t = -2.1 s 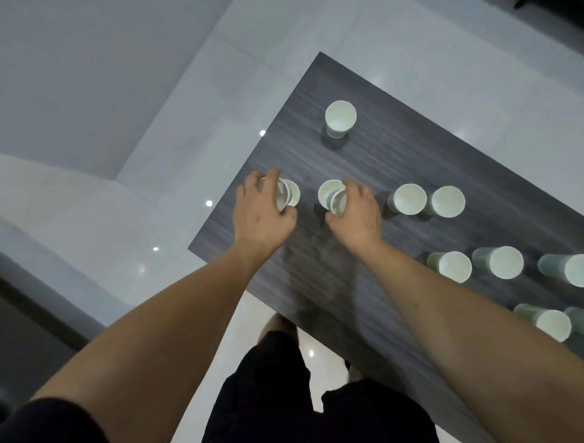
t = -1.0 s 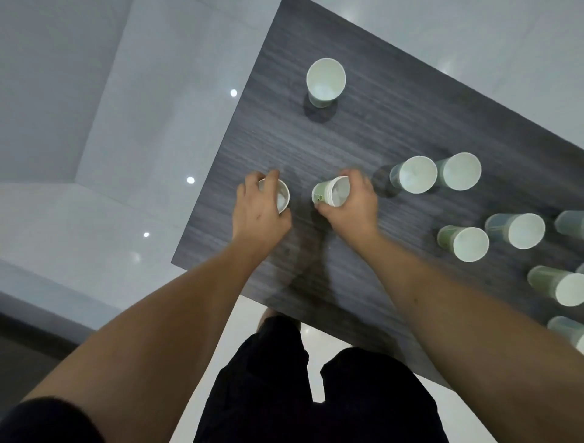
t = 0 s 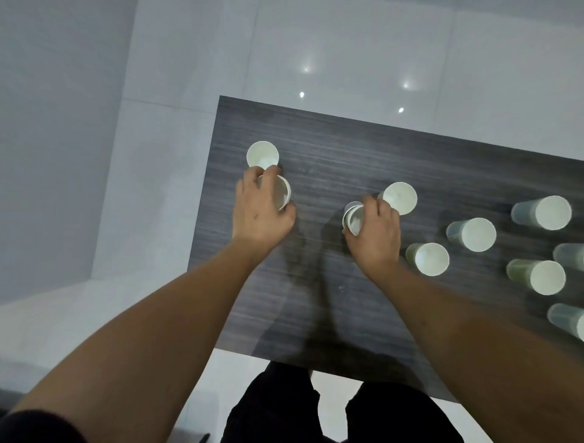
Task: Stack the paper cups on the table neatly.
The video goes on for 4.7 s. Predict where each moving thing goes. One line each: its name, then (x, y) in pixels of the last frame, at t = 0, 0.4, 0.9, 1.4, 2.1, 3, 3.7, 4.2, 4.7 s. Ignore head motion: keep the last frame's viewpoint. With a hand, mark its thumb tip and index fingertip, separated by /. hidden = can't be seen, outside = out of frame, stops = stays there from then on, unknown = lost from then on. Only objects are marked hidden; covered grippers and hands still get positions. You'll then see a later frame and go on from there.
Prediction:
stack of paper cups: (276, 192) (261, 162) (269, 172) (338, 186) (441, 267) (487, 251) outside (554, 245) outside
stack of paper cups: (355, 219) (347, 222) (379, 202) (387, 209) (442, 305) (530, 280) outside (569, 276) outside
paper cup: (350, 209) (360, 201) (373, 189) hidden hidden hidden hidden hidden hidden
paper cup: (399, 198) (399, 198) (399, 198) (384, 198) hidden hidden hidden hidden hidden
paper cup: (429, 258) (429, 258) (429, 258) (429, 258) (440, 296) hidden hidden hidden hidden
left hand: (288, 205)/(275, 170) (275, 173)/(256, 141) (281, 182)/(269, 154) (342, 201)/(339, 170) (436, 282)/(447, 251) (488, 262)/(492, 231) outside (554, 259)/(562, 232) outside
right hand: (345, 230)/(363, 202) (335, 232)/(352, 204) (364, 205)/(394, 190) (376, 222)/(399, 198) (428, 315)/(455, 295) (511, 285)/(547, 269) outside (552, 281)/outside outside

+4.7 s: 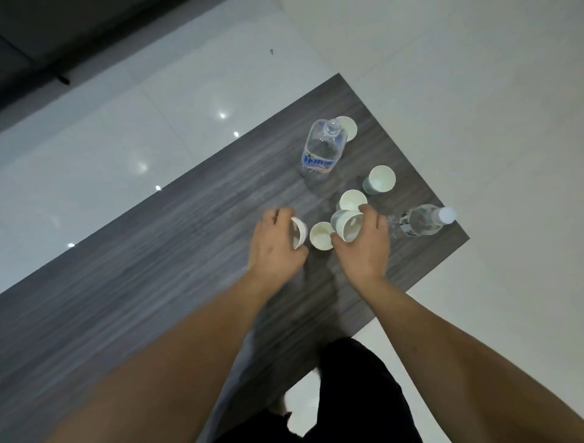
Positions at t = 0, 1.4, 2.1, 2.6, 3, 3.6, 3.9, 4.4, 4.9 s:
stack of paper cups: (297, 233) (332, 236) (372, 174) (392, 163) (397, 152) (376, 182) (379, 189) (368, 195) (342, 178)
stack of paper cups: (348, 225) (354, 209) (421, 147) (403, 127) (371, 103) (355, 132) (363, 144) (394, 150) (421, 114)
left hand: (300, 248)/(291, 218) (336, 248)/(328, 219) (381, 189)/(363, 155) (401, 177)/(382, 153) (407, 162)/(386, 141) (383, 191)/(368, 172) (386, 199)/(372, 178) (382, 205)/(351, 185) (362, 211)/(329, 152)
right hand: (331, 236)/(357, 208) (346, 220)/(357, 194) (402, 158)/(431, 128) (392, 137)/(407, 112) (362, 113)/(372, 88) (350, 143)/(352, 114) (360, 157)/(363, 131) (392, 167)/(391, 130) (422, 134)/(427, 23)

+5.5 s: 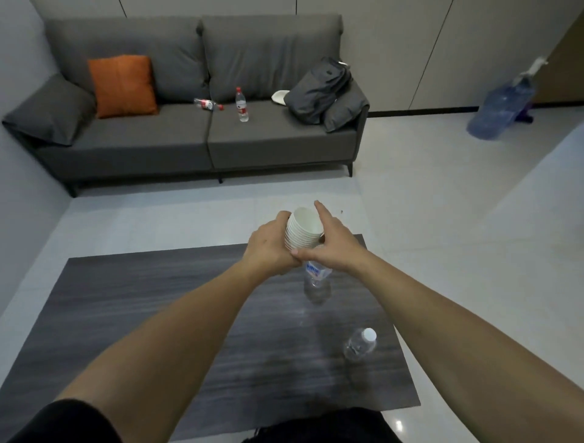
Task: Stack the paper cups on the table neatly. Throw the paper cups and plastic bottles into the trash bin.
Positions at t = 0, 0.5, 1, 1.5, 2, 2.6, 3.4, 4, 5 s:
stack of paper cups: (300, 239) (321, 279) (322, 294) (385, 242) outside hidden hidden hidden hidden
clear bottle with white cap: (360, 344) (360, 344) (357, 339) (423, 286) outside hidden hidden hidden outside
left hand: (304, 260)/(294, 222) (331, 299)/(318, 266) (333, 309)/(319, 277) (392, 271)/(383, 228) outside unknown
right hand: (290, 253)/(315, 202) (350, 345)/(368, 312) (357, 335)/(362, 326) (431, 277)/(442, 278) outside unknown

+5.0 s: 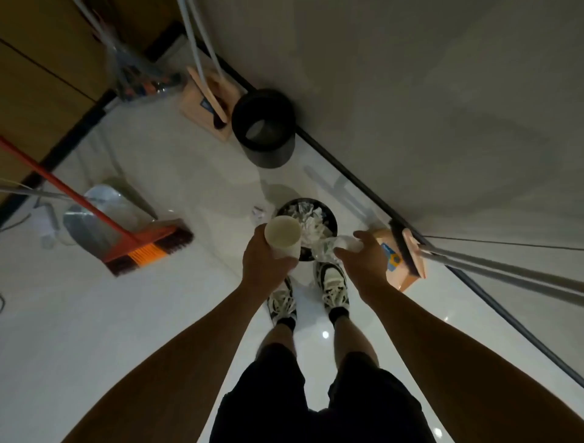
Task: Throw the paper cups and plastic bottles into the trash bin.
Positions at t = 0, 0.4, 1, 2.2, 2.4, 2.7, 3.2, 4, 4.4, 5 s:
stack of paper cups: (284, 237) (304, 245) (290, 240) stops
clear bottle with white cap: (332, 248) (326, 234) (323, 238) (325, 243) stops
small dark scrap: hidden hidden hidden (276, 211) (276, 211) (276, 211) (276, 211) (261, 222) (246, 224) hidden
left hand: (299, 260)/(275, 228) (313, 255)/(299, 234) (309, 259)/(301, 237) (229, 237)/(222, 222) (235, 232)/(230, 219) (236, 223)/(237, 209) (267, 214)/(270, 206) (259, 220)/(257, 220) (243, 224)/(243, 225) (257, 243)/(262, 247)
right hand: (334, 248)/(354, 233) (325, 237)/(335, 225) (329, 241)/(331, 238) (242, 239)/(254, 221) (251, 231)/(257, 210) (256, 222)/(256, 214) (259, 241)/(259, 234) (253, 260)/(256, 255) (254, 245)/(254, 240) (293, 276)/(310, 267)

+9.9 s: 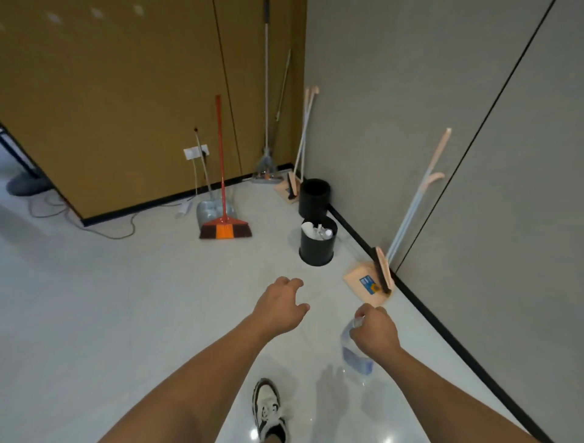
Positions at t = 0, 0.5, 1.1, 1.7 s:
square clear bottle with blue label: (357, 347) (325, 225) (328, 185) (322, 188)
left hand: (307, 304)/(298, 281) (295, 204)/(292, 195) (308, 174)/(303, 172) (311, 178)/(306, 177)
right hand: (355, 327)/(356, 318) (329, 220)/(333, 217) (331, 184)/(335, 183) (328, 195)/(331, 196)

